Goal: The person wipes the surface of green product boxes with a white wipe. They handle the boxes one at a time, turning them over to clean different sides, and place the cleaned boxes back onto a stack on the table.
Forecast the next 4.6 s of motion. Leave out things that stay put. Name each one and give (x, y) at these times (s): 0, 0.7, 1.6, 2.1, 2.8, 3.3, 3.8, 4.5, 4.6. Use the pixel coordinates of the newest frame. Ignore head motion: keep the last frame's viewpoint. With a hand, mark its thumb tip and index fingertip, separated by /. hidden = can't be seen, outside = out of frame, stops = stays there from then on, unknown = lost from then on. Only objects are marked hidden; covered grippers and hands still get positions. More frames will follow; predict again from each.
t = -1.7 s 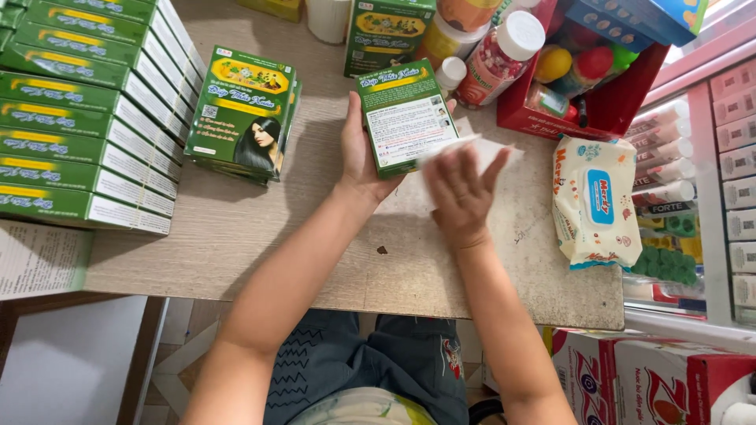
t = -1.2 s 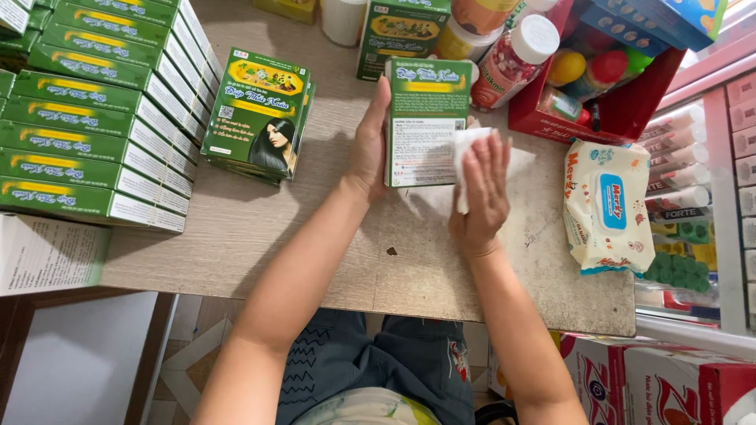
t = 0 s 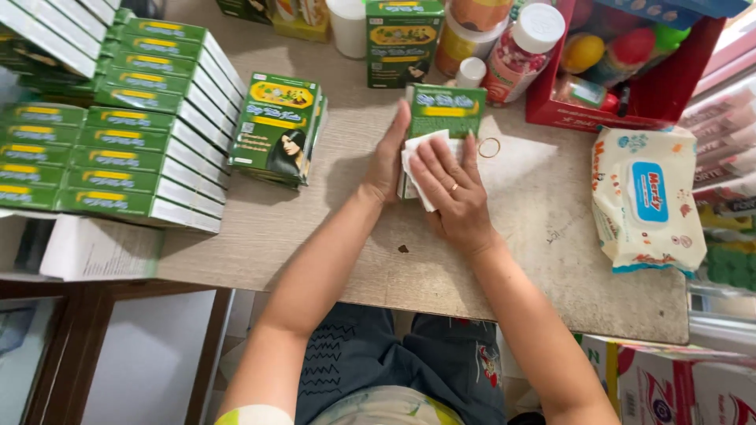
green product box: (441, 136) (344, 124) (263, 111) stops
green product box: (402, 45) (402, 45) (402, 45) (406, 53) (431, 101) (449, 152) (447, 147) (441, 138) (440, 135)
white wipe: (428, 163) (497, 136) (495, 137) (502, 134) (507, 132) (532, 137) stops
left hand: (398, 101)/(450, 92) (320, 114)/(327, 56) (405, 74)/(372, 10) (388, 69)/(369, 39) (399, 79)/(417, 84) (432, 108)/(460, 117) (431, 106)/(458, 116) (421, 109)/(446, 114) (419, 106)/(446, 112)
right hand: (427, 185)/(413, 158) (491, 146)/(500, 122) (495, 146)/(498, 126) (503, 143)/(507, 126) (512, 141)/(511, 123) (548, 140)/(534, 117) (563, 142)/(547, 117) stops

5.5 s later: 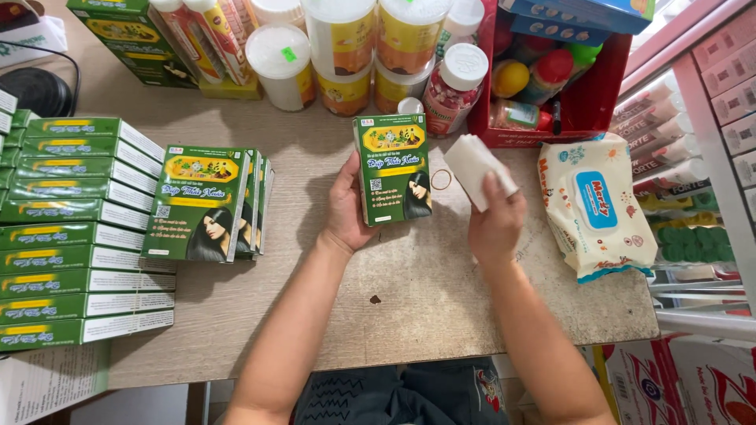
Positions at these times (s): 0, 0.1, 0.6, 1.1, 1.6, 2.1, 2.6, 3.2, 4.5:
green product box: (393, 169) (395, 171) (366, 158) (418, 192) (423, 189) (385, 166) (403, 172) (409, 180) (395, 163)
white wipe: (478, 170) (458, 179) (390, 202) (442, 168) (414, 181) (401, 190) (384, 201) (432, 171) (378, 207)
left hand: (353, 152)/(393, 146) (357, 154)/(395, 148) (319, 149)/(376, 129) (392, 174)/(436, 172) (393, 179)/(422, 161) (337, 152)/(395, 137) (366, 162)/(412, 156) (371, 158)/(416, 154) (354, 149)/(409, 143)
right hand: (478, 189)/(485, 171) (456, 192)/(459, 165) (389, 228)/(376, 195) (427, 193)/(440, 154) (404, 211)/(408, 170) (394, 213)/(384, 184) (381, 218)/(381, 181) (417, 190)/(418, 157) (375, 224)/(374, 189)

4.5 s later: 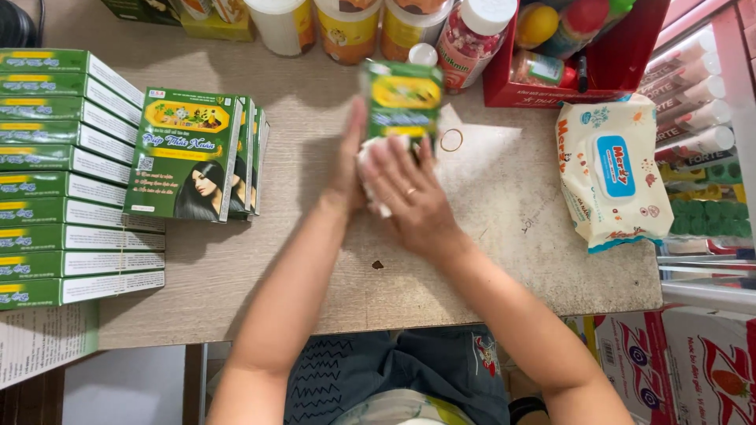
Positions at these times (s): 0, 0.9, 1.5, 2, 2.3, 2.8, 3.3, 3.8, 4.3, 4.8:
green product box: (402, 124) (406, 128) (416, 157) (385, 121) (377, 119) (416, 149) (392, 119) (430, 163) (380, 113) (408, 132)
white wipe: (380, 172) (372, 178) (442, 131) (373, 175) (376, 171) (445, 129) (388, 175) (458, 129) (397, 158) (490, 119)
left hand: (356, 104)/(417, 102) (361, 106)/(418, 112) (402, 128)/(443, 129) (333, 94)/(403, 97) (324, 90)/(393, 89) (384, 118)/(435, 124) (341, 104)/(411, 101) (417, 145)/(439, 123) (319, 94)/(393, 81) (383, 115)/(411, 114)
right hand: (376, 191)/(377, 152) (370, 197)/(367, 160) (430, 151)/(442, 109) (367, 207)/(357, 169) (374, 197)/(358, 169) (428, 149)/(435, 112) (386, 192)/(381, 162) (446, 146)/(457, 106) (389, 180)/(378, 153) (523, 129)/(490, 97)

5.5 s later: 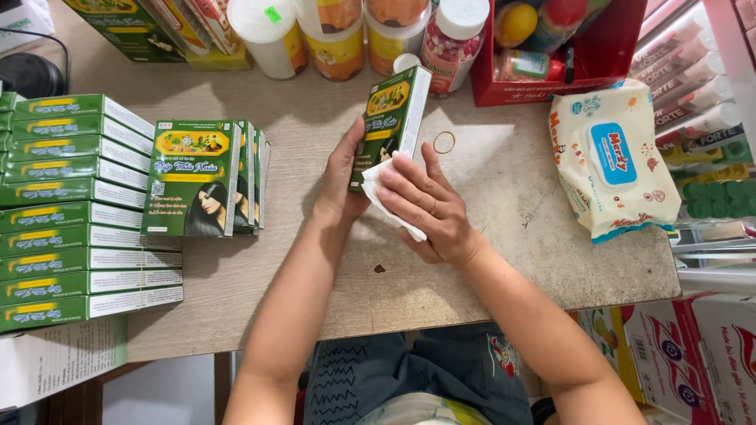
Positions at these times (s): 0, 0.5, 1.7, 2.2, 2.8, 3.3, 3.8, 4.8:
green product box: (390, 128) (414, 162) (400, 134) (406, 157) (392, 133) (411, 166) (420, 142) (373, 123)
white wipe: (390, 196) (457, 137) (401, 181) (432, 156) (396, 192) (443, 154) (478, 137) (404, 160)
left hand: (358, 121)/(387, 116) (397, 147)/(417, 119) (381, 125)/(407, 113) (391, 140)/(407, 113) (372, 127)/(386, 100) (396, 147)/(408, 119) (388, 143)/(420, 142) (324, 119)/(386, 93)
right hand: (394, 221)/(380, 188) (456, 160)/(448, 126) (409, 195)/(404, 166) (432, 176)/(416, 152) (406, 210)/(392, 178) (444, 175)/(426, 155) (483, 165)/(488, 118) (394, 178)/(391, 142)

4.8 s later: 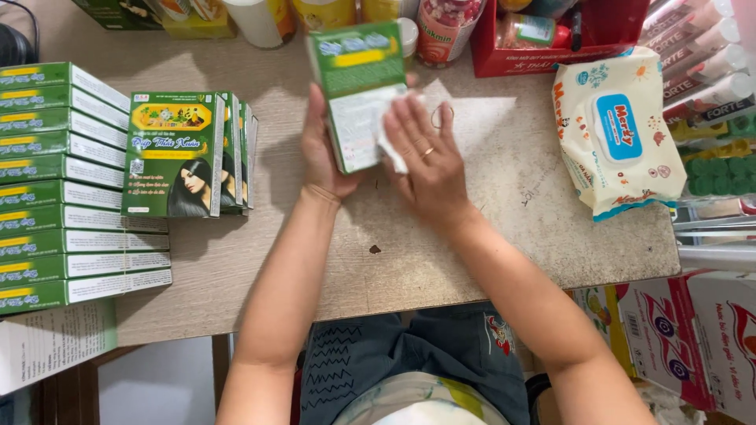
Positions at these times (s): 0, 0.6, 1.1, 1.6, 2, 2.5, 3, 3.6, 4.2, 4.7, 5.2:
green product box: (361, 97) (428, 136) (410, 136) (364, 105) (415, 138) (344, 95) (407, 138) (364, 105) (408, 119) (379, 117) (386, 112)
white wipe: (395, 137) (406, 112) (430, 101) (375, 151) (424, 113) (377, 149) (433, 103) (383, 147) (378, 144) (407, 123) (378, 145)
left hand: (308, 92)/(375, 64) (392, 122)/(425, 114) (387, 118)/(426, 115) (301, 97)/(384, 72) (387, 116)/(433, 105) (282, 87)/(364, 58) (383, 110)/(433, 104) (306, 91)/(381, 74) (360, 104)/(422, 101) (321, 88)/(389, 81) (339, 94)/(399, 90)
right hand: (385, 157)/(381, 118) (399, 146)/(405, 97) (419, 125)/(433, 79) (376, 169)/(364, 137) (421, 133)/(427, 92) (384, 169)/(369, 134) (421, 130)/(433, 85) (384, 164)/(370, 133) (381, 161)/(377, 125) (394, 147)/(387, 115) (380, 162)/(370, 127)

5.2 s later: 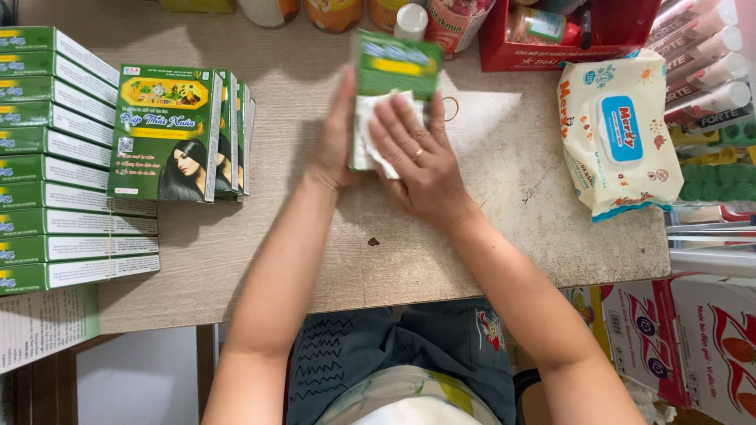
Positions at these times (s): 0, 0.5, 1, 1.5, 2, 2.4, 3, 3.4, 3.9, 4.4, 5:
green product box: (393, 98) (351, 68) (434, 102) (423, 122) (453, 104) (433, 118) (435, 103) (398, 82) (390, 71) (400, 89) (383, 64)
white wipe: (383, 132) (442, 98) (508, 91) (460, 88) (420, 116) (484, 82) (496, 78) (524, 83) (418, 111) (456, 88) (416, 107)
left hand: (346, 74)/(407, 75) (325, 76)/(376, 53) (425, 137)/(429, 89) (423, 145)/(429, 96) (411, 138)/(420, 113) (433, 141)/(437, 95) (432, 137)/(435, 81) (380, 91)/(378, 80) (360, 81)/(376, 76) (382, 91)/(392, 82) (361, 76)/(380, 69)
right hand: (383, 150)/(376, 113) (446, 123)/(436, 107) (517, 113)/(534, 82) (458, 123)/(438, 102) (434, 158)/(404, 133) (483, 121)/(460, 99) (501, 108)/(494, 86) (531, 103)/(541, 65) (440, 148)/(412, 112) (461, 125)/(441, 84) (438, 136)/(408, 106)

